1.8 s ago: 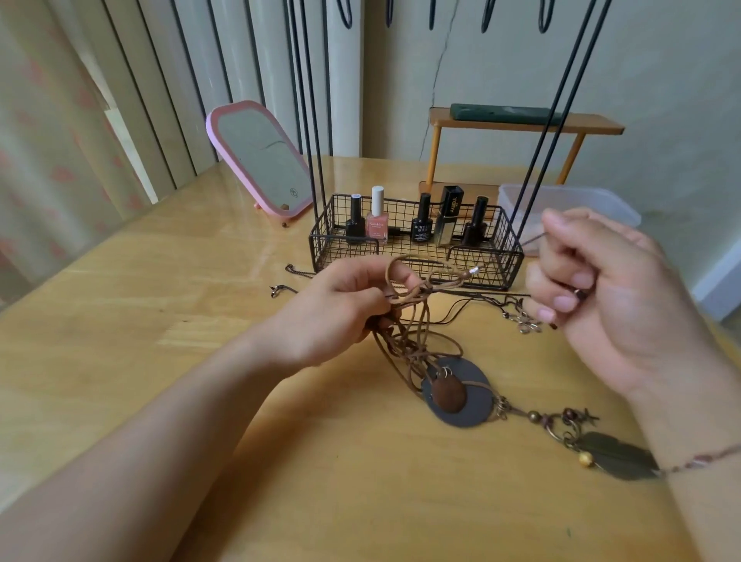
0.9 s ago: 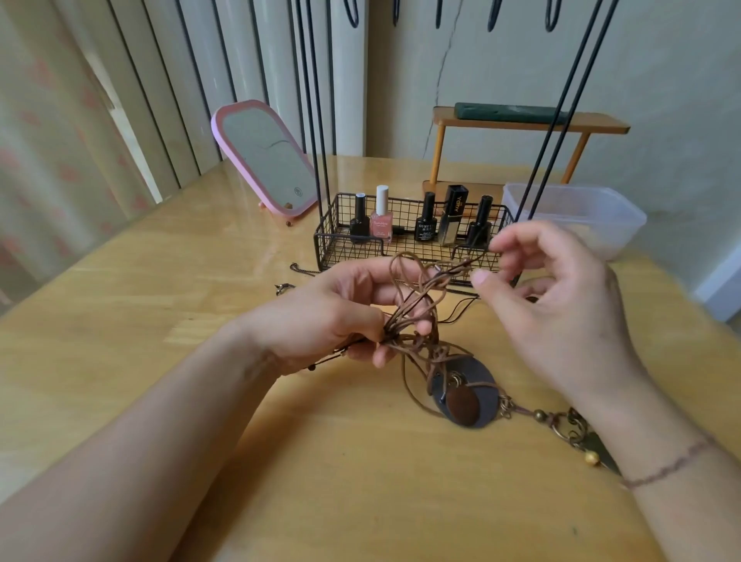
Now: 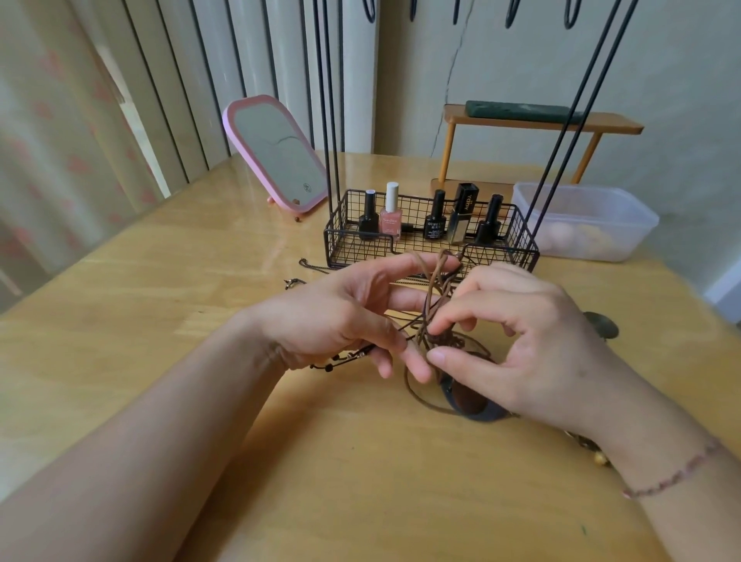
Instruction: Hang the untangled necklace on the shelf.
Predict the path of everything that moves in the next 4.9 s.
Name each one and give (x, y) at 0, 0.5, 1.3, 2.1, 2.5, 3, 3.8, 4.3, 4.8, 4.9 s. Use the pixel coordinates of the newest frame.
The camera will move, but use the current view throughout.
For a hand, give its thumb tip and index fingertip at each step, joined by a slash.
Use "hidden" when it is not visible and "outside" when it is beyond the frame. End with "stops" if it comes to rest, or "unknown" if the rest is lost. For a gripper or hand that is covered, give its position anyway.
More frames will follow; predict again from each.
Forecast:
tangled bunch of cord necklaces with pendants: (440, 338) (442, 344) (440, 318) (473, 338) (437, 346) (426, 345) (449, 347) stops
left hand: (406, 353)/(462, 271) (399, 352)/(457, 271) (401, 361)/(463, 261) (366, 307)/(398, 311) (385, 301)/(405, 307) (371, 343)/(421, 333) (431, 335)/(427, 337) (420, 319)/(426, 323) (423, 328)/(429, 339) (420, 322)/(426, 331)
right hand: (432, 353)/(431, 332) (448, 309)/(452, 323) (411, 330)/(455, 350) (529, 240)/(522, 274) (484, 258)/(489, 276) (421, 331)/(423, 306) (444, 309)/(449, 259) (469, 306)/(447, 290) (437, 319)/(445, 329) (445, 310)/(450, 320)

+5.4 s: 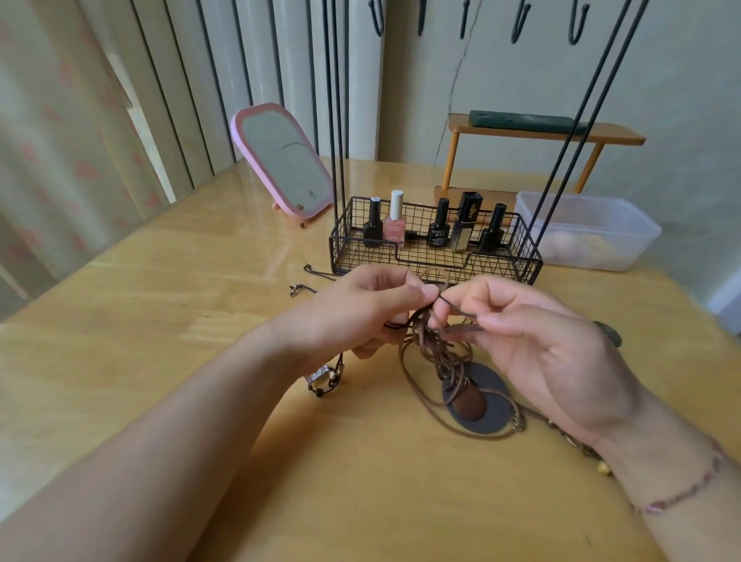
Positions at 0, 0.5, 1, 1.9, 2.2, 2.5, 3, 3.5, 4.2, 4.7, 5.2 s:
left hand: (440, 297)/(424, 313) (451, 306)/(441, 302) (437, 321)/(429, 291) (436, 306)/(433, 327) (431, 305)/(432, 329) (412, 298)/(406, 329) (407, 307)/(396, 332) (458, 320)/(459, 307) (465, 295)/(457, 301) (437, 268)/(433, 293) (440, 283)/(431, 299)
right hand: (473, 322)/(484, 334) (462, 313)/(522, 341) (466, 281)/(476, 320) (507, 274)/(553, 291) (542, 264)/(577, 276) (495, 295)/(507, 280) (526, 265)/(526, 292) (545, 270)/(555, 290) (544, 252)/(550, 276) (502, 272)/(543, 296) (527, 267)/(561, 269)

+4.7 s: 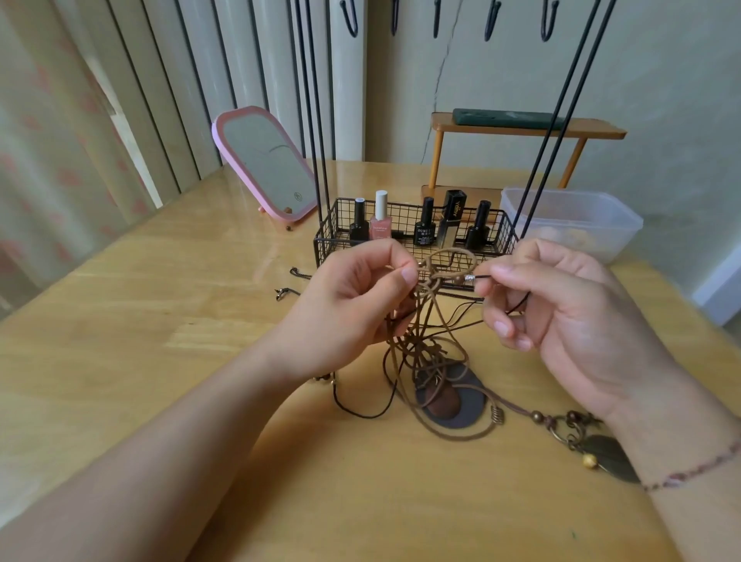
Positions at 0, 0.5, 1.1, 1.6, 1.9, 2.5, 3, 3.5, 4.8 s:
tangled bunch of cord necklaces with pendants: (424, 355) (420, 352) (423, 353) (397, 344) (383, 341) (420, 351) (458, 377) (426, 359) (361, 346)
left hand: (416, 268)/(413, 293) (420, 283)/(413, 299) (367, 350)/(368, 344) (312, 262)/(303, 274) (274, 254)/(281, 269) (279, 322)/(276, 336) (383, 362)/(388, 290) (401, 317)/(414, 317) (360, 238)/(380, 297)
right hand: (481, 270)/(521, 292) (507, 263)/(539, 264) (551, 245)/(563, 239) (429, 425)/(451, 381) (421, 396)/(438, 375) (631, 171)/(578, 210) (605, 184)/(560, 236) (548, 326)/(496, 329) (520, 277)/(516, 312)

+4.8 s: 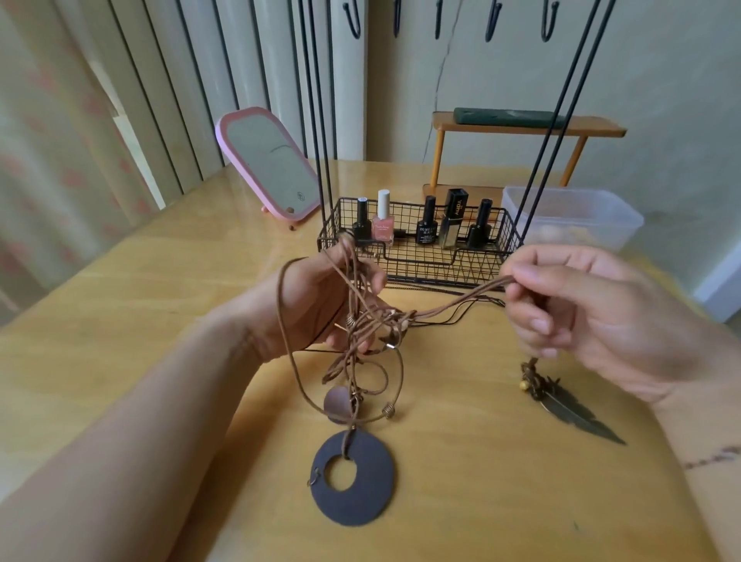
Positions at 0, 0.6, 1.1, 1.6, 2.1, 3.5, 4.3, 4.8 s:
tangled bunch of cord necklaces with pendants: (366, 342) (370, 337) (366, 328) (374, 325) (383, 323) (395, 345) (403, 355) (420, 363)
left hand: (364, 236)/(384, 295) (342, 206)/(396, 266) (331, 205)/(382, 238) (360, 226)/(402, 243) (361, 228)/(413, 244) (382, 287)/(411, 253) (379, 299)/(411, 300) (415, 321)/(460, 321)
right hand: (522, 273)/(518, 307) (436, 335)/(436, 358) (430, 295)/(423, 311) (422, 296)/(428, 310) (444, 304)/(440, 328) (417, 325)/(415, 322) (578, 180)/(560, 199) (579, 46)/(580, 70)

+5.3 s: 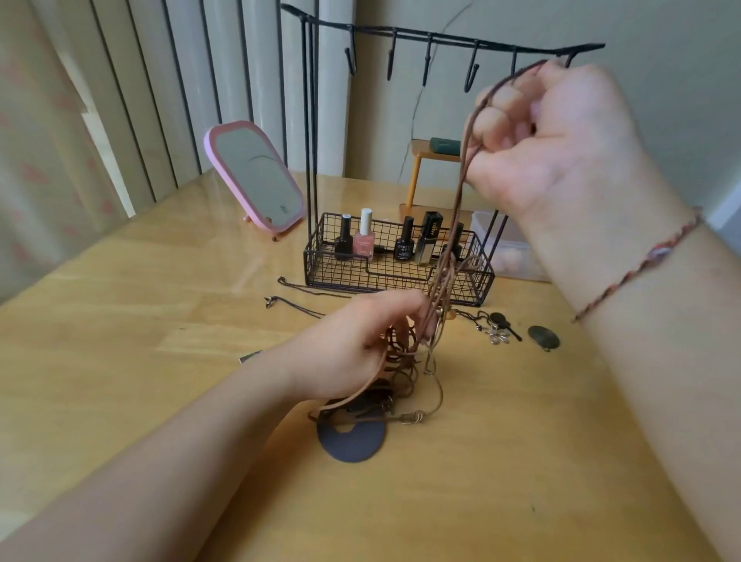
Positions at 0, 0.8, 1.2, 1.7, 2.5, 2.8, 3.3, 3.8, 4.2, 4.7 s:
tangled bunch of cord necklaces with pendants: (403, 362) (386, 360) (381, 361) (382, 366) (378, 369) (376, 370) (383, 366) (391, 368) (390, 375) (387, 367)
left hand: (368, 342)/(423, 337) (426, 304)/(429, 309) (408, 301)/(432, 312) (413, 317)/(421, 335) (414, 326)/(403, 324) (414, 319)/(418, 321) (401, 309)/(407, 309) (425, 300)/(394, 339) (430, 332)/(386, 342) (400, 311)/(392, 324)
right hand: (516, 91)/(551, 79) (575, 59)/(574, 84) (481, 243)/(486, 230) (413, 311)/(412, 289) (408, 318)/(407, 295) (416, 307)/(419, 326) (441, 283)/(437, 304) (446, 278)/(441, 289) (446, 273)/(440, 285) (474, 258)/(464, 268)

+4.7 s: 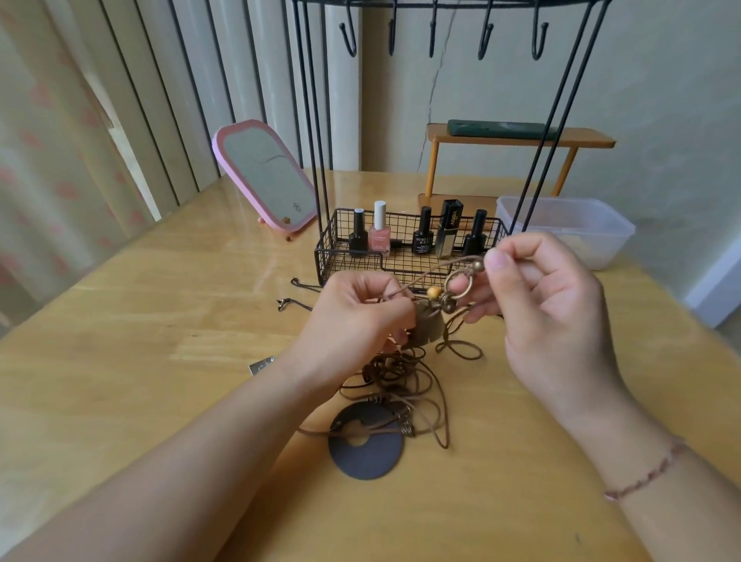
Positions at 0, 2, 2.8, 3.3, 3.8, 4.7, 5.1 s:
tangled bunch of cord necklaces with pendants: (399, 377) (380, 378) (358, 374) (347, 369) (353, 373) (369, 370) (388, 384)
left hand: (413, 312)/(404, 328) (330, 236)/(371, 271) (336, 202)/(332, 260) (353, 241)/(355, 265) (366, 261)/(363, 306) (346, 261)/(363, 198) (308, 204)/(357, 220)

